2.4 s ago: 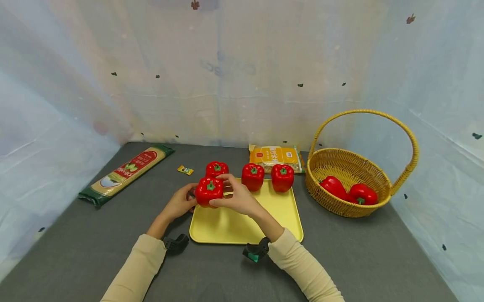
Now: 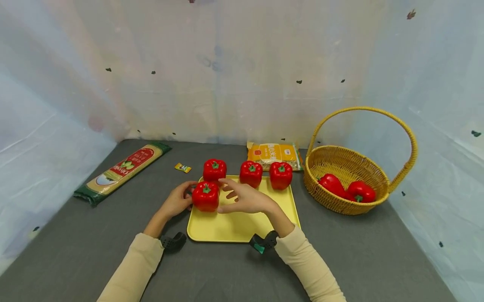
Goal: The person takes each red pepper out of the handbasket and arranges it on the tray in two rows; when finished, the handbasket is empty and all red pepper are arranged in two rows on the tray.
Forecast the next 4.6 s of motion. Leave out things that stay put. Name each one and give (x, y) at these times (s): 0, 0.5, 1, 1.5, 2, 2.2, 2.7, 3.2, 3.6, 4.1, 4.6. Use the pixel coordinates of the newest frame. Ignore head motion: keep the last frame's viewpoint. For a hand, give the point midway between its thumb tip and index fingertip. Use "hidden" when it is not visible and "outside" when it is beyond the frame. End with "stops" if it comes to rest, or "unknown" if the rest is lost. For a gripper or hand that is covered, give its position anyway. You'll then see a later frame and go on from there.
red bell pepper: (331, 185) (331, 185) (331, 185) (331, 185) (331, 185) (331, 185) (331, 185) (331, 183) (330, 181) (327, 167) (322, 154)
right hand: (215, 195) (242, 197) (294, 175) (322, 166) (327, 164) (327, 166) (323, 174) (323, 176) (325, 173) (324, 159) (320, 145)

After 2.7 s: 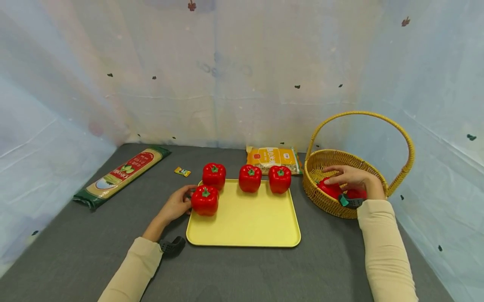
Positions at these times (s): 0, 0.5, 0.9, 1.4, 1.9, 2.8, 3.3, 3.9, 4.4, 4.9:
red bell pepper: (330, 189) (329, 187) (327, 184) (323, 170) (317, 157) (271, 174) (258, 185) (252, 197) (251, 198) (250, 201)
right hand: (322, 177) (322, 180) (323, 176) (323, 163) (319, 149) (272, 166) (257, 181) (251, 193) (249, 194) (248, 198)

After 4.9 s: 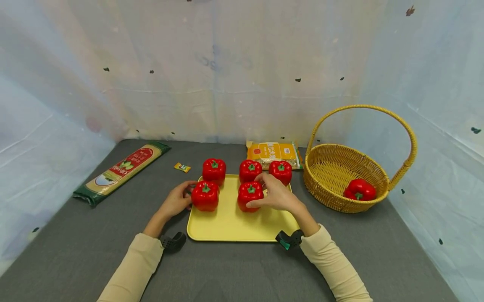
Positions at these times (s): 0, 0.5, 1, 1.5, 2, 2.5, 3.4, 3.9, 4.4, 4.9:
red bell pepper: (360, 190) (360, 190) (360, 190) (360, 190) (360, 190) (360, 190) (358, 189) (351, 189) (348, 187) (345, 168)
right hand: (248, 193) (248, 194) (262, 188) (305, 174) (338, 167) (344, 170) (346, 185) (344, 186) (346, 185) (342, 168)

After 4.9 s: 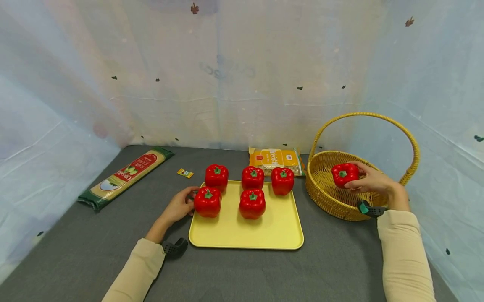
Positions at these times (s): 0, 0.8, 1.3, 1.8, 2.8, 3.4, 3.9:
red bell pepper: (346, 175) (331, 159) (311, 169) (295, 185) (286, 203) stops
right hand: (345, 175) (330, 159) (311, 170) (293, 186) (284, 203) stops

